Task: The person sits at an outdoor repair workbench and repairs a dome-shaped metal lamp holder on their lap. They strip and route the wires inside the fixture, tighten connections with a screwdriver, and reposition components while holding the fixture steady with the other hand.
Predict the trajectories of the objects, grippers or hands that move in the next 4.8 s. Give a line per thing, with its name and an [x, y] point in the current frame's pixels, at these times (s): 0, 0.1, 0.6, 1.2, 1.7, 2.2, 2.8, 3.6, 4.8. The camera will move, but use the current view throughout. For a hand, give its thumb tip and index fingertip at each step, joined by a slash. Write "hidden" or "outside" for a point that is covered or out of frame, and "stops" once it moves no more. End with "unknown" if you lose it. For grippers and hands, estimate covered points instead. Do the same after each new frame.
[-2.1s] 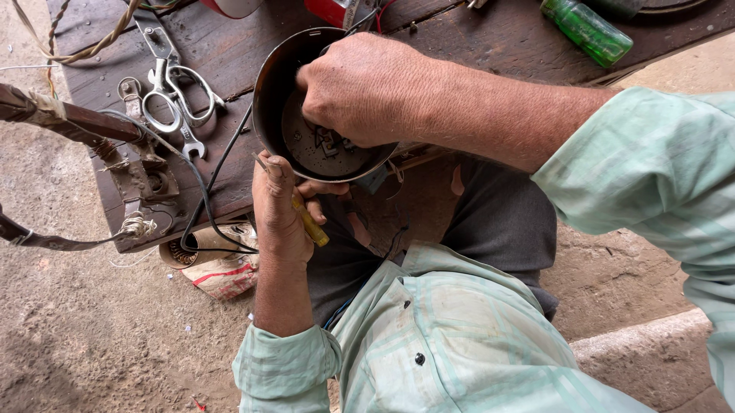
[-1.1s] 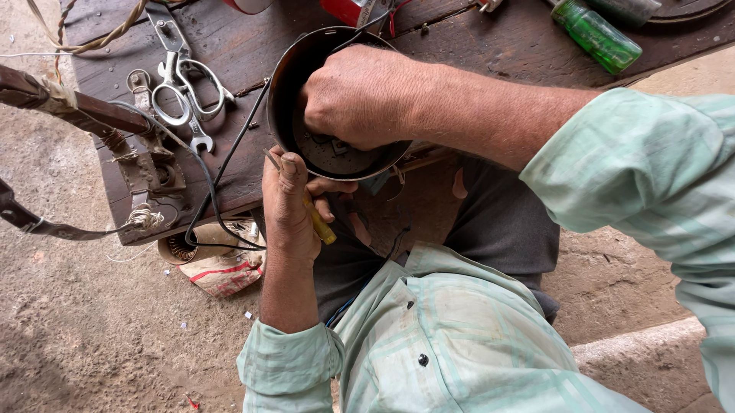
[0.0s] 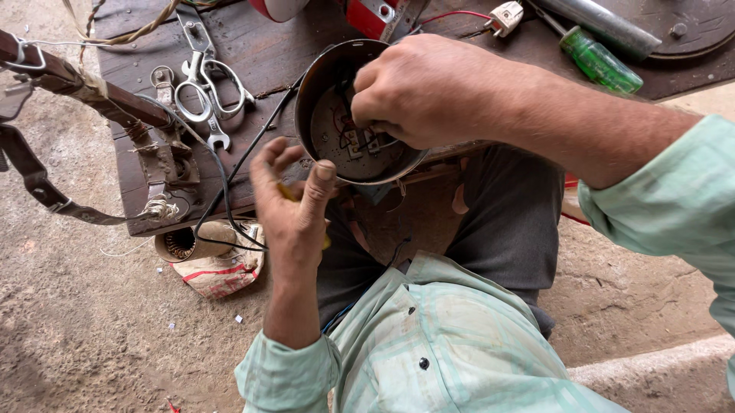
yellow tester screwdriver: [301, 201] [269, 209] [272, 192] [276, 173] [308, 200] stops
left hand: [321, 163]/[285, 137] [328, 160]/[277, 137] [345, 158]/[341, 152] [314, 129]/[278, 109] [306, 143]/[307, 107] [301, 146]/[304, 115] [298, 147]/[321, 143] [297, 147]/[313, 156] [295, 148]/[305, 125]

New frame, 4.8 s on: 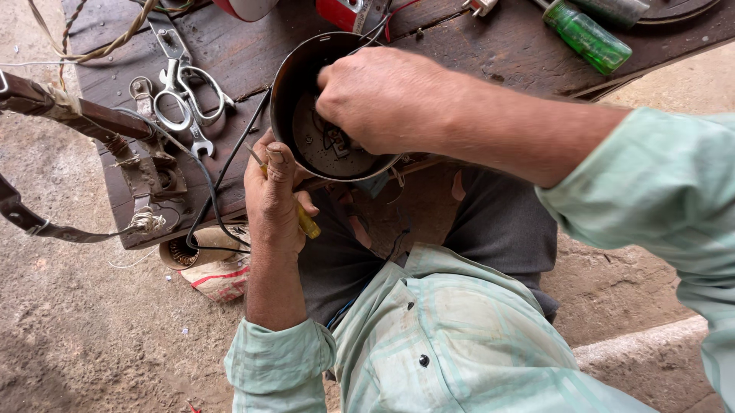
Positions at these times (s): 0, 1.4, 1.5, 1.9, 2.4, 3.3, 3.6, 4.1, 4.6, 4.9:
round metal fixture housing: [343, 107] [353, 94] stops
yellow tester screwdriver: [289, 198] [400, 185] [399, 164] [334, 117] [331, 116] [332, 113] [322, 111] [327, 108] [332, 108] [335, 110]
left hand: [271, 149]/[285, 124] [286, 139]/[283, 112] [284, 138]/[282, 109] [289, 136]/[290, 107] stops
right hand: [357, 125]/[341, 116] [427, 190]/[409, 178] [427, 151]/[413, 137] [362, 110]/[329, 106] [377, 112]/[334, 108] [365, 109]/[327, 100] [347, 114]/[314, 94] [356, 113]/[317, 97] [358, 114]/[325, 97] [355, 114]/[325, 100]

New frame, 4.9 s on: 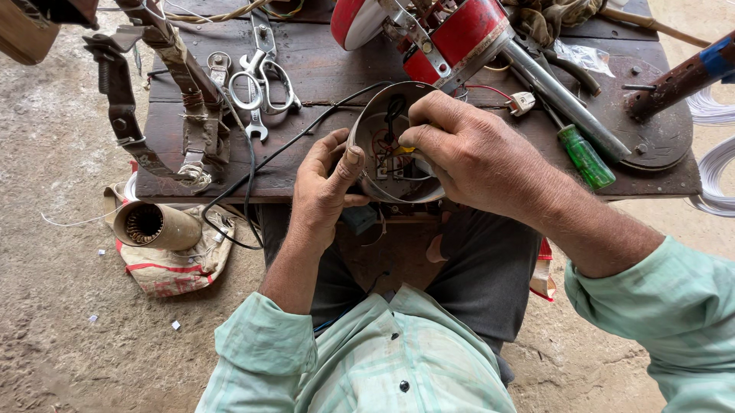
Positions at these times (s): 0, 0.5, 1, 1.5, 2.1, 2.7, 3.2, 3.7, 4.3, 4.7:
yellow tester screwdriver: [408, 148] [405, 149] [403, 147] [400, 148] [398, 149] hidden hidden hidden [411, 146] [425, 145]
left hand: [355, 152]/[344, 132] [354, 152]/[345, 133] [354, 151]/[345, 133] [354, 152]/[343, 134] [357, 156]/[345, 134] [355, 158]/[344, 135] [355, 159]/[345, 136] [356, 158]/[346, 136] [357, 170]/[346, 146] [356, 158]/[344, 143]
right hand: [421, 157]/[405, 138] [427, 160]/[404, 142] [411, 161]/[400, 132] [408, 160]/[390, 127] [396, 164]/[388, 132] [395, 157]/[391, 128] [406, 162]/[394, 137] [407, 161]/[408, 141] [404, 160]/[419, 139] [425, 145]/[442, 132]

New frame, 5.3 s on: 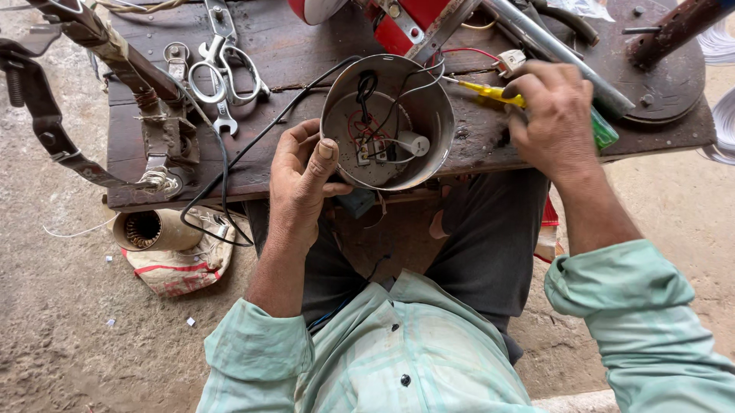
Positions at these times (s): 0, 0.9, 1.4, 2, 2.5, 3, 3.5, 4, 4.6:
red wire: [470, 49] [470, 49] [470, 49] [470, 49] [470, 49] [470, 49] [470, 49] [455, 51] [475, 109]
left hand: [327, 143]/[320, 122] [331, 146]/[320, 125] [330, 146]/[320, 126] [328, 147]/[318, 126] [326, 148]/[318, 128] [382, 158]/[365, 116] [384, 174]/[386, 162] [356, 188]/[372, 184] [447, 190]/[438, 145]
right hand: [510, 103]/[510, 91] [390, 147]/[403, 132] [407, 131]/[405, 125] [403, 156]/[411, 149] [424, 130]/[422, 115] [413, 209]/[446, 136] [498, 121]/[510, 101] [472, 61]/[490, 47] [472, 156]/[489, 148]

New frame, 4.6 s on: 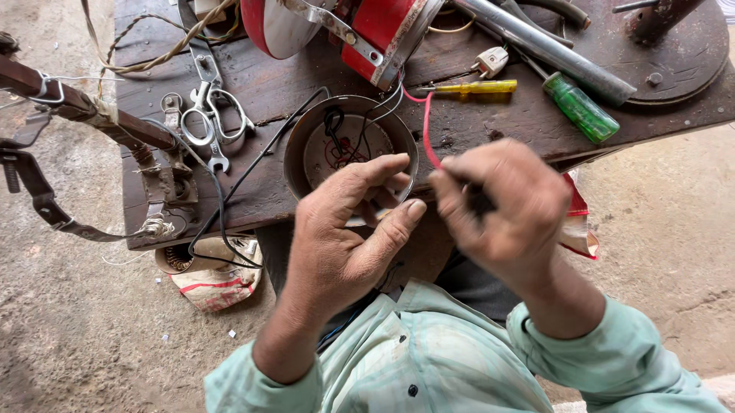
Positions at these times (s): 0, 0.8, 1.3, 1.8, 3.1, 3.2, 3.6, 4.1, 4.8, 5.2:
red wire: [426, 130] [400, 132] [396, 126] [401, 127] [393, 140] [393, 145] [379, 162] [389, 143] [413, 150] [413, 146]
left hand: [412, 212]/[399, 167] [356, 208]/[339, 156] [361, 200]/[348, 182] [365, 203]/[328, 155] [397, 238]/[381, 197] [391, 245]/[358, 198] [367, 250]/[317, 189] [341, 178]/[346, 164] [354, 152]/[356, 149] [352, 157]/[355, 152]
right hand: [437, 173]/[453, 164] [385, 195]/[374, 174] [379, 194]/[377, 175] [385, 188]/[385, 171] [393, 153]/[394, 141] [393, 156]/[394, 142] [388, 168]/[384, 153] [399, 151]/[398, 141] [433, 176]/[429, 169] [436, 173]/[433, 169]

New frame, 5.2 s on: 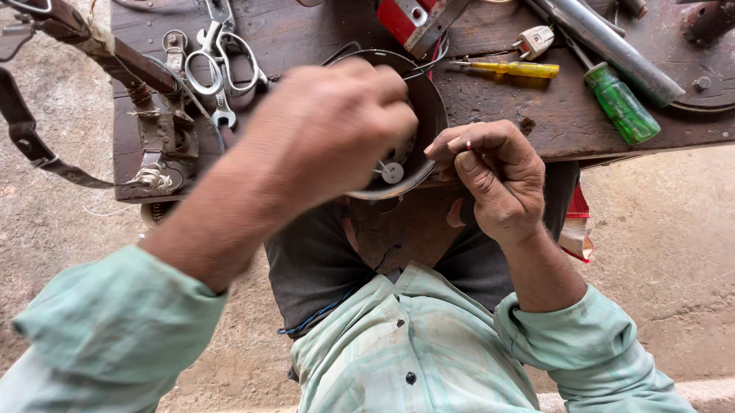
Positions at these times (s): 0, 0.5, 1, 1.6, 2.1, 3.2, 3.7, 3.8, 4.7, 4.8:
red wire: [448, 120] [437, 97] [436, 98] [438, 110] [438, 109] [438, 117] [433, 107] [434, 108] [446, 113] [449, 117]
left hand: [376, 126]/[381, 120] [385, 129]/[381, 128] [363, 107]/[356, 107] [349, 107]/[343, 110] [348, 108]/[342, 110] [352, 111]/[346, 116] [360, 122]/[366, 115] [357, 123]/[377, 99] [372, 183]/[377, 164] [370, 182]/[373, 169]
right hand: [465, 154]/[462, 149] [456, 161]/[453, 155] [444, 166]/[441, 157] [437, 171]/[435, 165] [434, 172]/[431, 163] [431, 179]/[430, 171] [432, 167]/[429, 156] [434, 161]/[430, 148] [409, 171]/[415, 155] [407, 170]/[416, 154]

